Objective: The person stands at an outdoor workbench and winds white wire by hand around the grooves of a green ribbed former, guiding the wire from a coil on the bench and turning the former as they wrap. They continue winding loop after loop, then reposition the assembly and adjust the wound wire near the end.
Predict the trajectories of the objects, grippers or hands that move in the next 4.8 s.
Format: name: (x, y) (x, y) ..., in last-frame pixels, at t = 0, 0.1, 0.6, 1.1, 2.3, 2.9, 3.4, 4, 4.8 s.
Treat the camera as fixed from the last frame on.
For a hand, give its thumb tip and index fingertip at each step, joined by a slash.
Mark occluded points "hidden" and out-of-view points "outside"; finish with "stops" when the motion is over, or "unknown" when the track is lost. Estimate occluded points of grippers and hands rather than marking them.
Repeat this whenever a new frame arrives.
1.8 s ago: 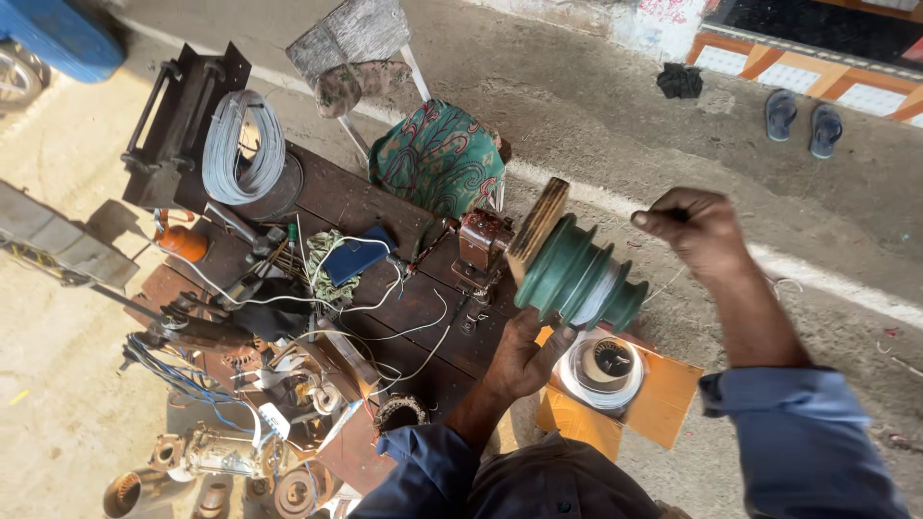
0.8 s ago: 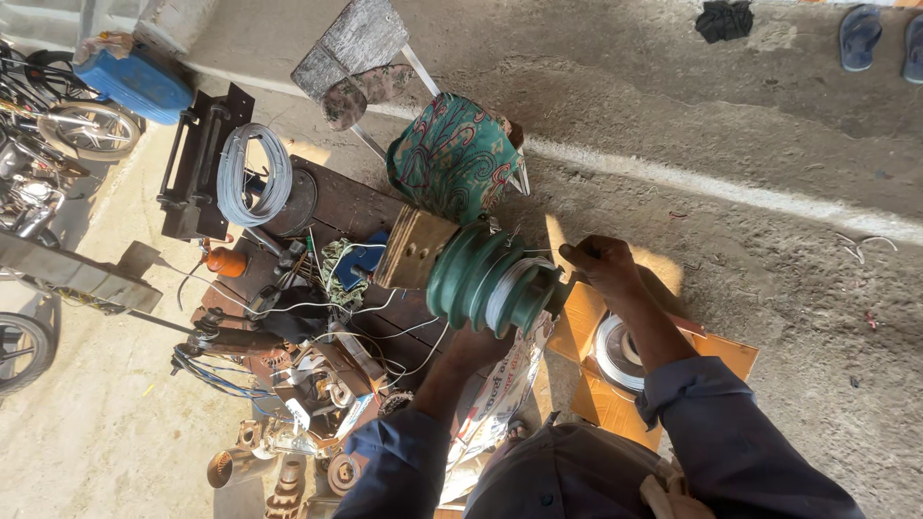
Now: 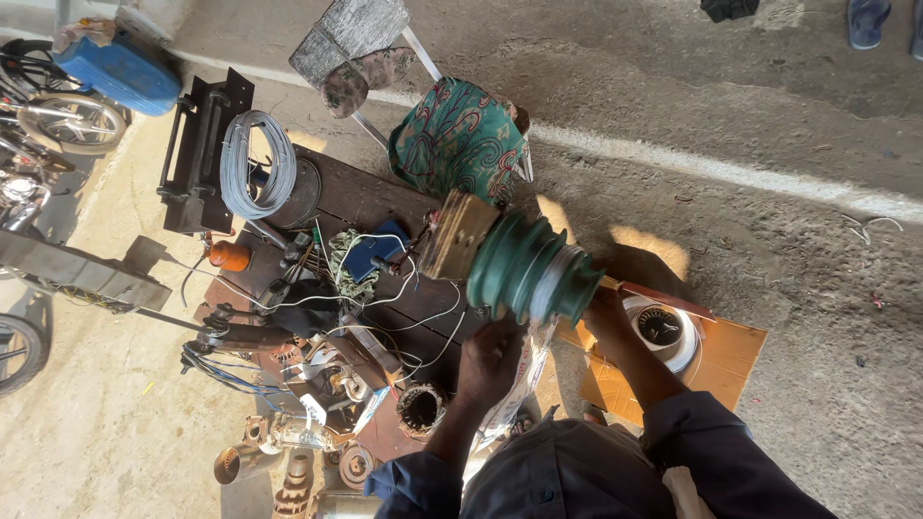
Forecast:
green ribbed former with wooden base: (519, 267) (527, 264) (537, 267) stops
white winding wire strand: (584, 303) (570, 322) (509, 345) (549, 229) (557, 229) (498, 359) (569, 313) (597, 234) (598, 248)
left hand: (519, 336)/(523, 328) (515, 366)/(520, 356) (458, 411)/(464, 399) (453, 411)/(460, 395) (454, 426)/(459, 417) (378, 362)/(374, 337) (438, 293)/(442, 251) (443, 281)/(448, 247) (439, 285)/(448, 251)
right hand: (565, 285)/(558, 289) (551, 301)/(548, 305) (501, 360)/(515, 358) (564, 214)/(591, 223) (572, 224)/(606, 223) (497, 370)/(506, 368) (546, 281)/(547, 281) (568, 215)/(579, 227) (559, 239)/(566, 244)

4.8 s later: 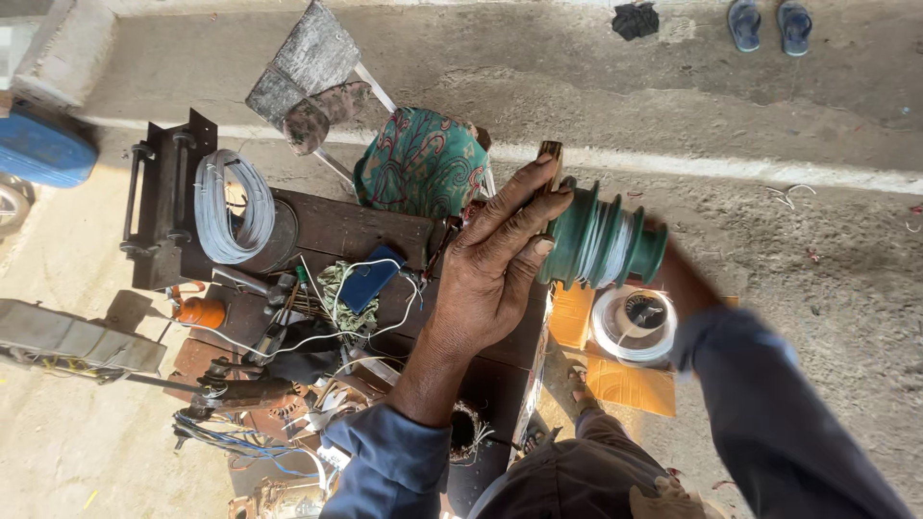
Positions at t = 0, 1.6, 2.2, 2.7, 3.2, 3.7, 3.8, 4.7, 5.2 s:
white winding wire strand: (623, 221) (584, 308) (635, 286) (630, 186) (569, 333) (601, 282) (576, 310) (604, 287) (561, 345)
right hand: (583, 219)/(589, 224) (579, 310)/(582, 306) (581, 214)/(587, 226) (649, 174)/(654, 170) (570, 336)/(586, 336) (574, 252)/(585, 257) (569, 314)/(578, 315) (617, 268)/(623, 268) (562, 342)/(569, 335)

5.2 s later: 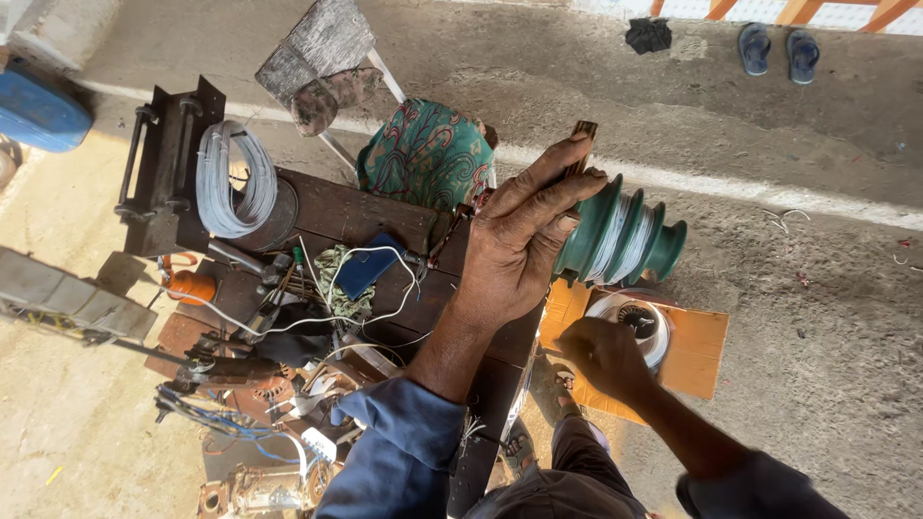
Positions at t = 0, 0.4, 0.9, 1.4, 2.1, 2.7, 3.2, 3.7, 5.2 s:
white winding wire strand: (560, 343) (635, 188) (626, 254) (557, 342) (570, 335) (575, 319) (640, 210) (626, 206) (635, 158)
right hand: (561, 340)/(568, 334) (621, 165)/(630, 175) (624, 248)/(646, 249) (562, 348)/(573, 344) (572, 341)/(582, 335) (567, 317)/(569, 321) (599, 198)/(613, 207) (650, 188)/(666, 192) (633, 150)/(649, 158)

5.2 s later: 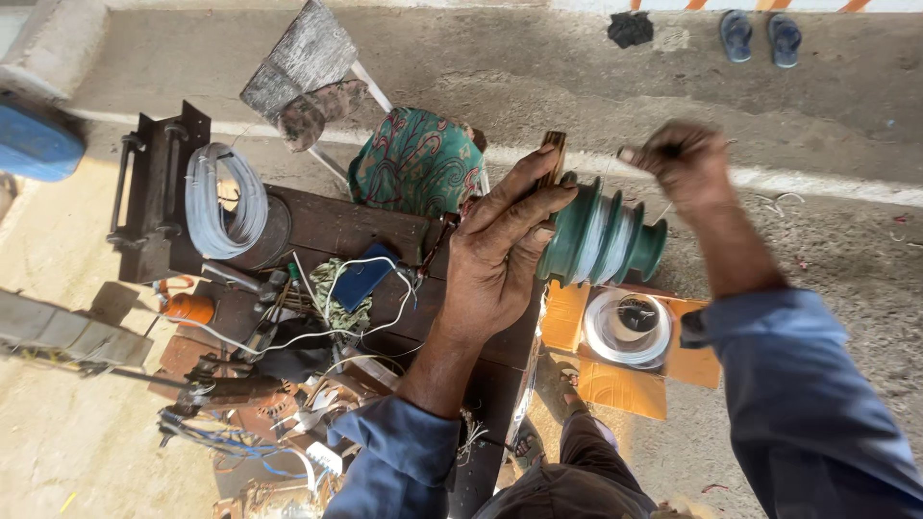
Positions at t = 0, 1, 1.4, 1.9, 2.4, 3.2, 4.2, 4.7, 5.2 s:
white winding wire strand: (617, 159) (575, 311) (617, 160) (574, 323) (573, 303) (554, 337) (608, 184) (555, 335) (644, 298)
right hand: (615, 151)/(631, 157) (565, 310)/(566, 303) (618, 144)/(634, 149) (573, 340)/(592, 326) (563, 309)/(566, 309) (550, 344)/(567, 348) (623, 173)/(650, 171) (556, 341)/(558, 337) (582, 214)/(590, 216)

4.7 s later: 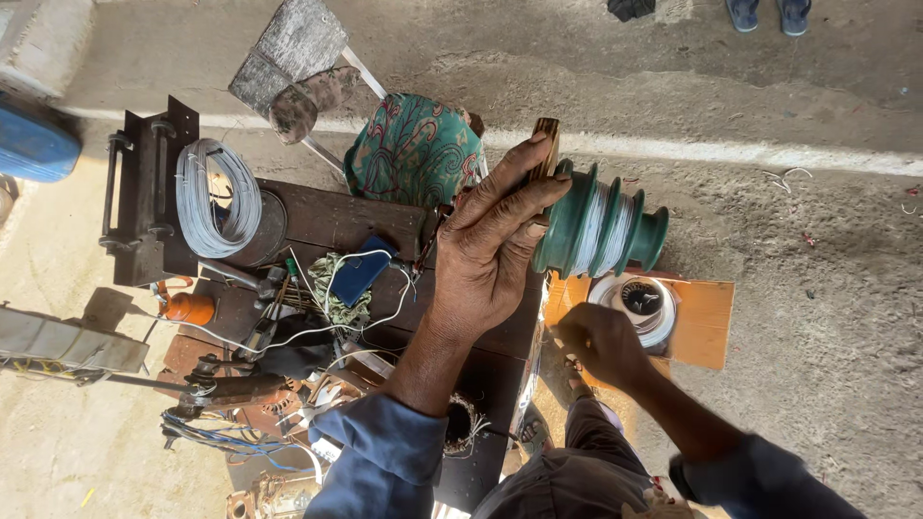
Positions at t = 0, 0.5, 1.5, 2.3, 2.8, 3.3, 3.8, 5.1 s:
white winding wire strand: (557, 326) (647, 286) (569, 315) (576, 284) (620, 146) (551, 333) (612, 289) (614, 144)
right hand: (557, 332)/(560, 327) (582, 200)/(590, 202) (557, 332)/(564, 331) (562, 277)/(571, 290) (631, 129)/(659, 133) (551, 344)/(571, 346) (571, 217)/(570, 220) (619, 127)/(644, 132)

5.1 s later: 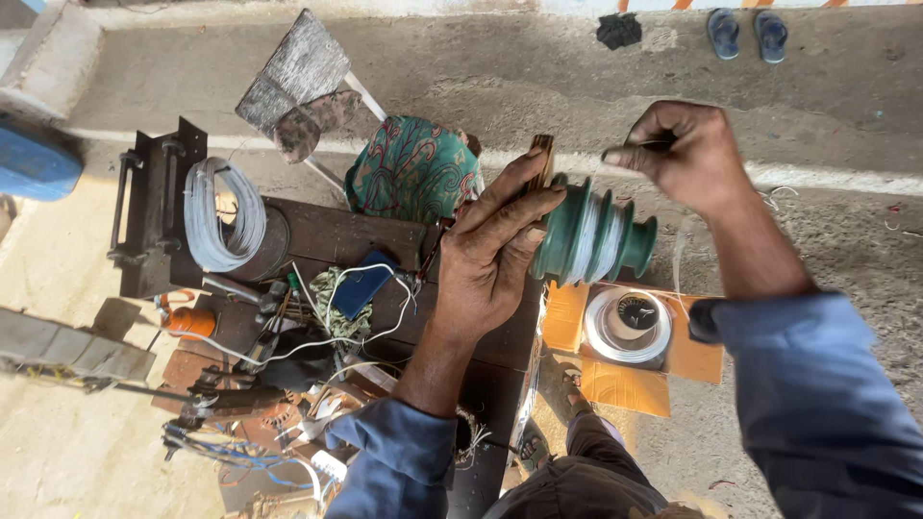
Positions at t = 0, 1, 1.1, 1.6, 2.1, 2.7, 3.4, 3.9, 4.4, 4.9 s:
white winding wire strand: (603, 163) (594, 291) (563, 311) (606, 188) (602, 271) (559, 340) (563, 334) (629, 285) (605, 237) (568, 318)
right hand: (607, 148)/(631, 152) (561, 272)/(569, 280) (552, 317)/(561, 320) (595, 164)/(606, 172) (610, 273)/(613, 267) (559, 350)/(578, 348) (558, 335)/(568, 337) (577, 202)/(590, 214) (611, 225)/(626, 226) (561, 322)/(561, 319)

